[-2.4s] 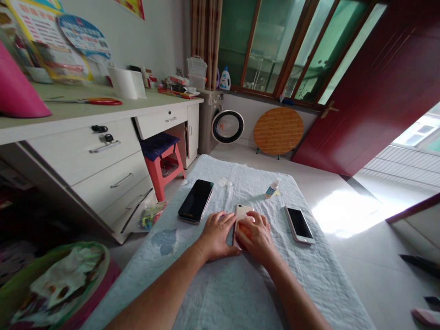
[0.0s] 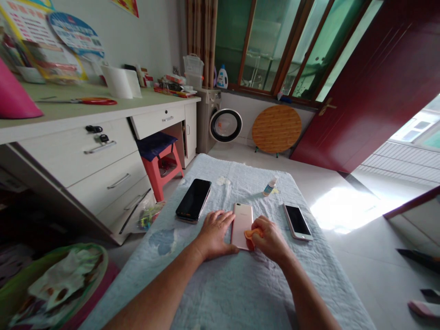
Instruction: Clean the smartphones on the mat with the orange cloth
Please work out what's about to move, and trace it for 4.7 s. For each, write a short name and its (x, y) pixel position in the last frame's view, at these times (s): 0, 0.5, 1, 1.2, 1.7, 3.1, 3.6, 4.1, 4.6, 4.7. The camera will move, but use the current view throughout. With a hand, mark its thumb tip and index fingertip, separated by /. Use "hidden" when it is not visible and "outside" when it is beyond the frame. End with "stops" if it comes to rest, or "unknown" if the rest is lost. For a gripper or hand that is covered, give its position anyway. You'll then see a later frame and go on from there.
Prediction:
orange cloth: (251, 235) (252, 230) (246, 231) (250, 224) (248, 229) (249, 228) (247, 228) (244, 224) (241, 229) (246, 223)
right hand: (257, 234)/(255, 235) (254, 226)/(254, 225) (242, 235)/(245, 229) (252, 227)/(247, 225) (246, 231)/(244, 232) (251, 229)/(243, 228) (246, 225)/(241, 226) (246, 225)/(242, 222) (244, 228)/(238, 231) (249, 223)/(243, 224)

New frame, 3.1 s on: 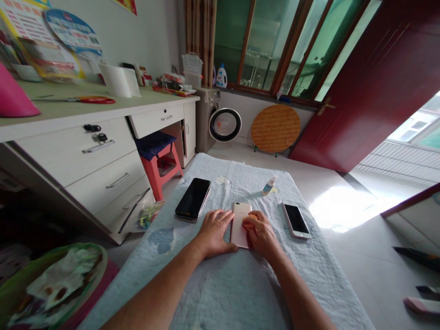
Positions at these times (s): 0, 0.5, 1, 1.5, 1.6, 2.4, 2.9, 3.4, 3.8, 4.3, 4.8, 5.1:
orange cloth: (247, 226) (245, 226) (243, 222) (240, 227) (245, 222) (238, 212) (236, 202) (233, 209) (235, 201) (249, 205) (239, 216) (235, 229)
right hand: (250, 227)/(242, 226) (245, 224)/(240, 225) (245, 223)/(241, 220) (243, 227)/(237, 229) (248, 222)/(242, 223) (241, 212)/(236, 215) (238, 201)/(235, 204) (235, 209)/(229, 210) (237, 201)/(233, 203) (251, 204)/(248, 206) (241, 218)/(236, 220) (235, 230)/(230, 232)

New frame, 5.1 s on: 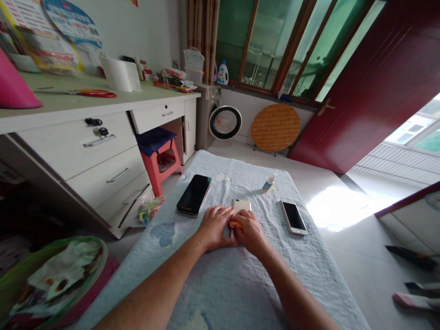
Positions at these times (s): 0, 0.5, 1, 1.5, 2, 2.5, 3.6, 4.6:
orange cloth: (235, 225) (245, 241) (251, 220) (260, 219) (262, 220) (267, 221) (276, 227) (276, 227)
left hand: (235, 245)/(235, 213) (238, 248)/(235, 212) (236, 247)/(236, 212) (235, 246)/(234, 211) (238, 234)/(237, 214) (236, 223)/(236, 210) (240, 221)/(237, 212) (238, 215)/(239, 215)
right hand: (235, 226)/(230, 227) (248, 243)/(238, 245) (248, 220)/(244, 219) (259, 217)/(256, 213) (257, 221)/(259, 215) (264, 222)/(262, 216) (250, 221)/(251, 210) (237, 235)/(241, 211)

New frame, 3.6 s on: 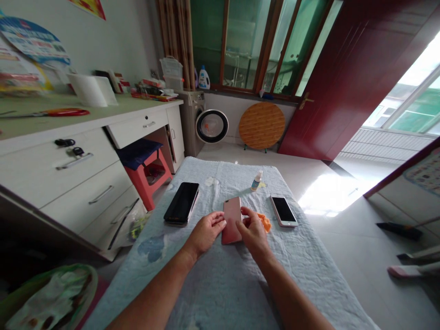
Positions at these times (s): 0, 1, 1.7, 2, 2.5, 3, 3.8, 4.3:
orange cloth: (263, 222) (263, 222) (263, 222) (263, 222) (263, 222) (263, 222) (253, 224) (253, 223)
pink-backed smartphone with white front: (232, 221) (225, 220) (225, 217) (253, 204) (282, 207) (281, 206) (285, 209) (285, 209)
left hand: (229, 222)/(226, 214) (226, 217)/(228, 217) (222, 215)/(225, 212) (223, 215)/(224, 211) (225, 217)/(225, 214) (224, 218)/(224, 211) (190, 208)/(176, 195) (189, 205)/(172, 192)
right hand: (239, 221)/(240, 210) (228, 237)/(230, 212) (227, 237)/(230, 209) (252, 216)/(258, 197) (279, 213)/(290, 203) (277, 212)/(288, 202) (256, 214)/(257, 204) (256, 215)/(254, 206)

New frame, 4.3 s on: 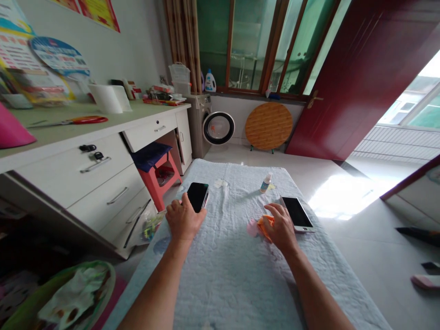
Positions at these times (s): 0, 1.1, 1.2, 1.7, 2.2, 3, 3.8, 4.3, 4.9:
orange cloth: (265, 226) (265, 228) (265, 227) (264, 219) (245, 219) (237, 234) (234, 226) (245, 242) (242, 236)
black smartphone: (195, 200) (231, 217) (231, 217) (236, 223) (241, 225) stops
left hand: (200, 206)/(184, 194) (232, 229)/(225, 212) (232, 229)/(226, 212) (243, 238)/(235, 217) (245, 253)/(238, 216) (243, 251)/(239, 217) (241, 251)/(237, 213) (238, 252)/(238, 217) (240, 251)/(238, 217)
right hand: (267, 217)/(264, 209) (267, 230)/(258, 225) (265, 231)/(258, 225) (264, 221)/(258, 216) (249, 220)/(242, 220) (248, 241)/(233, 242) (242, 230)/(229, 227) (255, 245)/(240, 248) (250, 238)/(238, 238)

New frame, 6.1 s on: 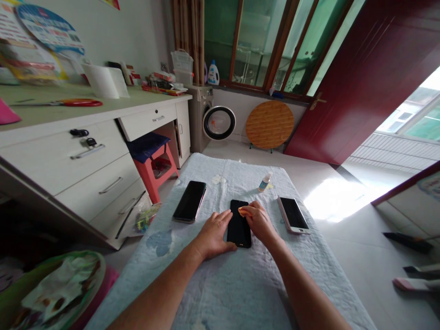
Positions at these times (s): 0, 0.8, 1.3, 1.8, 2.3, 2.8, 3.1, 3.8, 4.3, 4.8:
orange cloth: (243, 212) (231, 201) (245, 203) (235, 220) (242, 209) (239, 211) (241, 203) (232, 219) (230, 207) (232, 196)
left hand: (236, 249)/(236, 215) (237, 249)/(235, 217) (236, 248)/(235, 215) (235, 250)/(230, 204) (237, 249)/(234, 214) (238, 249)/(236, 214) (238, 247)/(236, 215) (236, 248)/(226, 201) (239, 242)/(237, 217) (241, 243)/(237, 220)
right hand: (246, 214)/(239, 211) (234, 202)/(228, 203) (248, 204)/(242, 202) (241, 224)/(229, 226) (246, 210)/(237, 209) (242, 213)/(233, 211) (245, 205)/(238, 203) (235, 218)/(226, 222) (233, 207)/(227, 208) (235, 197)/(229, 197)

